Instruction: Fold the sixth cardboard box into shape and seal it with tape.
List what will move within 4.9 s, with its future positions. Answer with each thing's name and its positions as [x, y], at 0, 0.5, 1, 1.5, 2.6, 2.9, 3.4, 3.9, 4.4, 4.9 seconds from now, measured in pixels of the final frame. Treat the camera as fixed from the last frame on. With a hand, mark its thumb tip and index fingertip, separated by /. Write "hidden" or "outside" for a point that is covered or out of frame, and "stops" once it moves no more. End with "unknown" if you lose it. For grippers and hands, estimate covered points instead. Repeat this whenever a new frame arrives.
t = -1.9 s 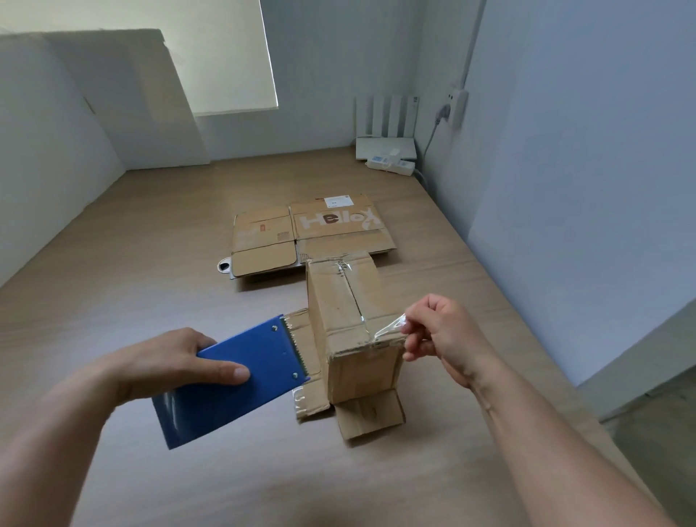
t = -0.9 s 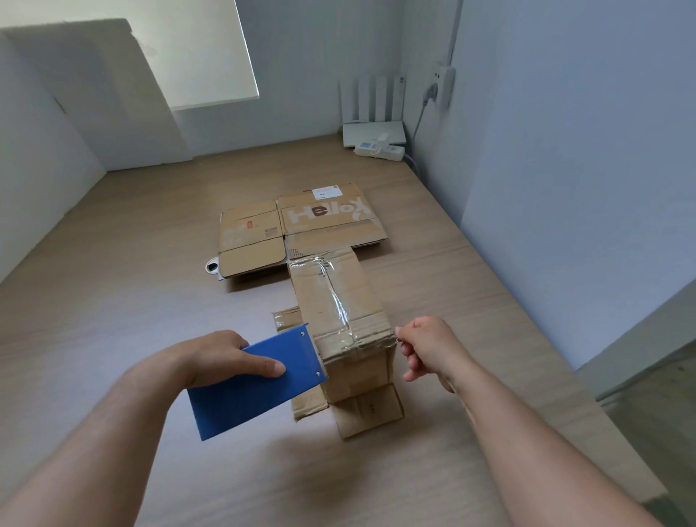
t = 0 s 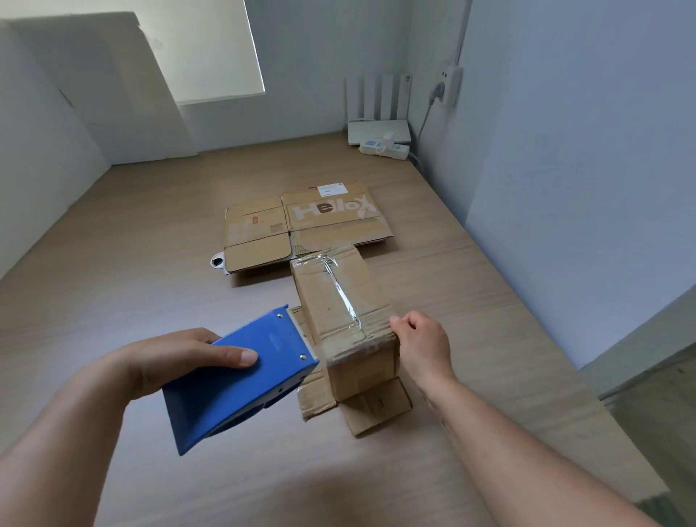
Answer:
blue tape dispenser: [241, 378] [247, 396] [229, 371] [242, 384] [231, 388] stops
small narrow brown cardboard box: [348, 332] [345, 333] [342, 331] [333, 335] [338, 332] [338, 330] [337, 326] [345, 320] [348, 318] [356, 322]
left hand: [254, 377]/[247, 382] [282, 373]/[246, 386] [222, 376]/[200, 373] [255, 390]/[238, 390] [319, 328]/[318, 344] [319, 356]/[320, 344] [299, 356]/[311, 365] [315, 333]/[304, 344] [323, 337]/[303, 337] [318, 279]/[318, 284]
right hand: [395, 315]/[405, 338] [394, 315]/[404, 339] [391, 312]/[397, 335] [380, 315]/[387, 332] [367, 319]/[392, 339] [374, 333]/[385, 330] [379, 337]/[382, 342] [376, 326]/[388, 325] [373, 327]/[396, 323] [363, 261]/[374, 293]

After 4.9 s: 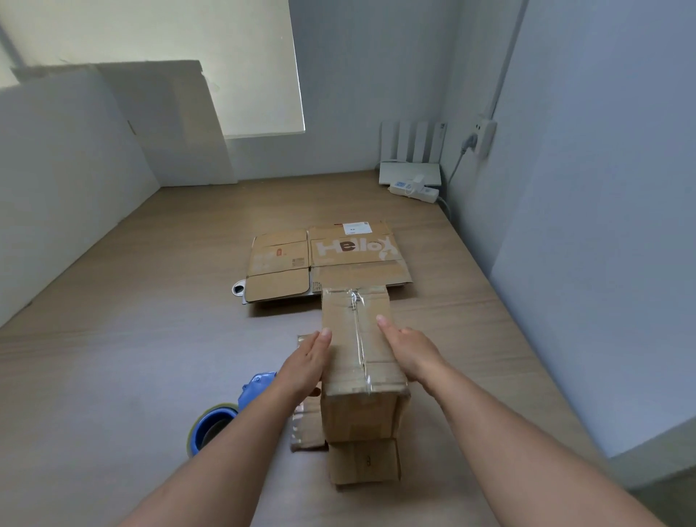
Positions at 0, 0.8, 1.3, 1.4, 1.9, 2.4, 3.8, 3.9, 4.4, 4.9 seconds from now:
small narrow brown cardboard box: [361, 375] [365, 279] [375, 400] [373, 411] [369, 402] [363, 390] outside outside hidden hidden
left hand: [327, 325]/[329, 328] [336, 275]/[333, 256] [302, 334]/[333, 349] [310, 333]/[330, 344] [342, 370]/[343, 348] [351, 433]/[329, 355] outside outside unknown
right hand: [374, 312]/[385, 343] [423, 307]/[406, 272] [409, 319]/[409, 359] [381, 345]/[407, 364] [435, 359]/[434, 374] [405, 354]/[406, 342] [18, 523]/outside outside outside outside

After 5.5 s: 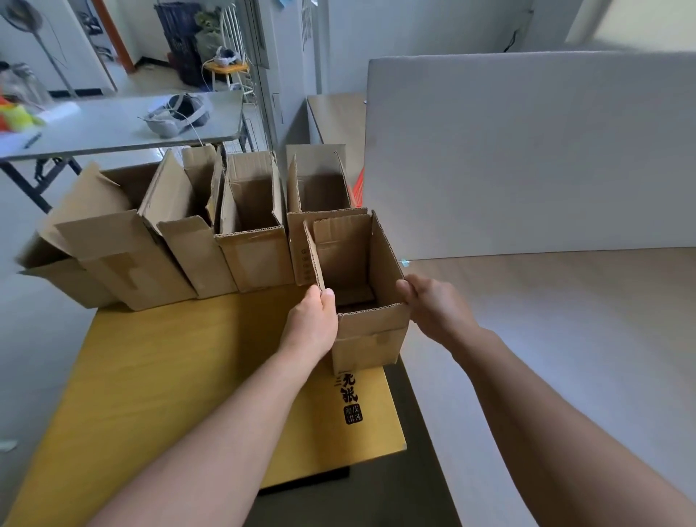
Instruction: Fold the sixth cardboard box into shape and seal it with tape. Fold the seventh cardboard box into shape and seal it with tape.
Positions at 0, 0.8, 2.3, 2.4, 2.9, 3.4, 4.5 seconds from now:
small narrow brown cardboard box: [357, 291] [339, 319] hidden hidden hidden hidden hidden
left hand: [324, 284]/[328, 304] [331, 375]/[322, 346] outside outside outside outside outside
right hand: [401, 277]/[409, 297] [434, 405]/[436, 383] unknown

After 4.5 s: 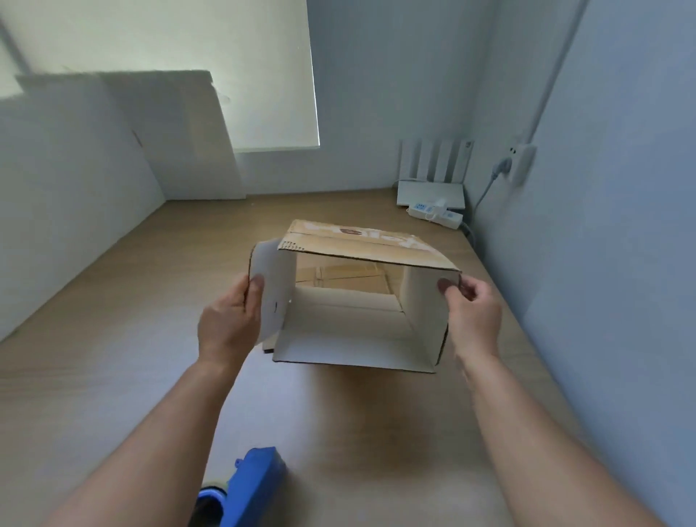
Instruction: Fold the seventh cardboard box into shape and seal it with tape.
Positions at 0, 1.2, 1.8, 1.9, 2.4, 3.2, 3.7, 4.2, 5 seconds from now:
blue tape dispenser: [241, 491] [241, 491] [241, 491] [241, 491] [241, 491] [241, 491] [241, 491] [241, 491] [194, 506]
cardboard box printed with Hello: [357, 296] [377, 453] [377, 445] [380, 457] [377, 461] [429, 500] [395, 499] [365, 491] [368, 498]
left hand: [255, 275]/[258, 296] [219, 523]/[331, 493] [315, 495]/[261, 428] [313, 490]/[257, 431] [279, 433]/[302, 455] [339, 461]/[341, 460] [313, 452]/[314, 455] [323, 492]/[292, 422] [200, 517]/outside
right hand: [446, 282]/[456, 272] outside/[484, 449] [493, 358]/[496, 325] [482, 385]/[468, 404] [469, 465]/[475, 407] [522, 484]/[533, 427] [465, 465]/[472, 422] [434, 458]/[441, 412] [415, 462]/[422, 415]

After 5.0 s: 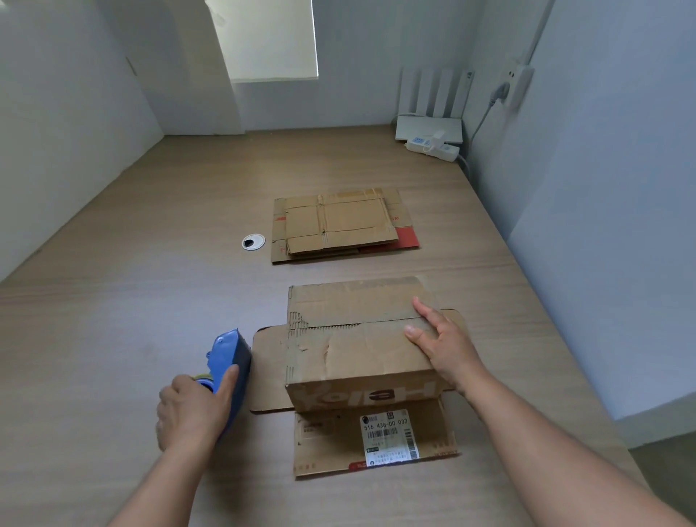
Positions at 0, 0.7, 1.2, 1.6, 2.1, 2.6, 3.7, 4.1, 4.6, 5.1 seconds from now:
blue tape dispenser: [223, 375] [314, 296] [364, 323] [365, 326] [362, 328] [366, 313] [342, 319] [341, 318] [288, 314] [196, 338]
cardboard box printed with Hello: [367, 364] [362, 368] [368, 370] [374, 376] [374, 376] [374, 376] [368, 366] [369, 367] [367, 362] [359, 363]
left hand: [231, 371]/[194, 392] [315, 313]/[304, 304] [362, 345]/[339, 321] [360, 344]/[342, 319] [354, 348]/[345, 318] [377, 321]/[344, 313] [368, 308]/[334, 308] [371, 306]/[338, 308] [311, 307]/[286, 320] [226, 330]/[198, 337]
right hand: [406, 326]/[412, 295] [404, 327]/[412, 295] [429, 312]/[428, 283] [406, 323]/[404, 299] [406, 315]/[401, 311] [421, 306]/[419, 316] [439, 314]/[437, 325] [430, 303]/[431, 328] stops

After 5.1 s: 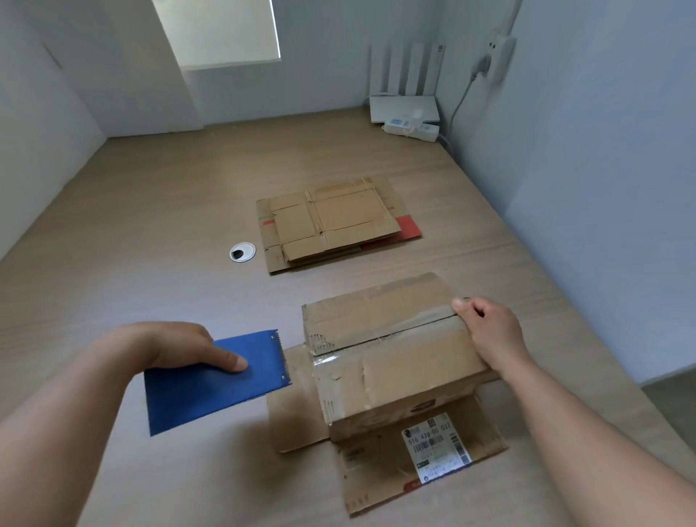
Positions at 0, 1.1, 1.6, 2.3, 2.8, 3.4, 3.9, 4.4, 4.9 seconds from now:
blue tape dispenser: [215, 380] [215, 400] stops
cardboard box printed with Hello: [394, 372] [395, 366] [395, 366] [397, 361] [395, 363] [390, 357] [402, 374] [427, 377] [431, 369]
left hand: [254, 368]/[216, 378] [275, 351]/[291, 376] [304, 374]/[292, 378] [374, 317]/[288, 336] [358, 323]/[300, 346] [341, 316]/[300, 346] [353, 393]/[306, 352] [445, 420]/[368, 361] [411, 415]/[371, 361]
right hand: [456, 299]/[468, 326] [457, 298]/[463, 325] [455, 297]/[464, 324] [400, 313]/[460, 304] [416, 307]/[460, 299] [402, 305]/[454, 298] [417, 283]/[430, 287] [409, 318]/[397, 296] [447, 409]/[430, 365]

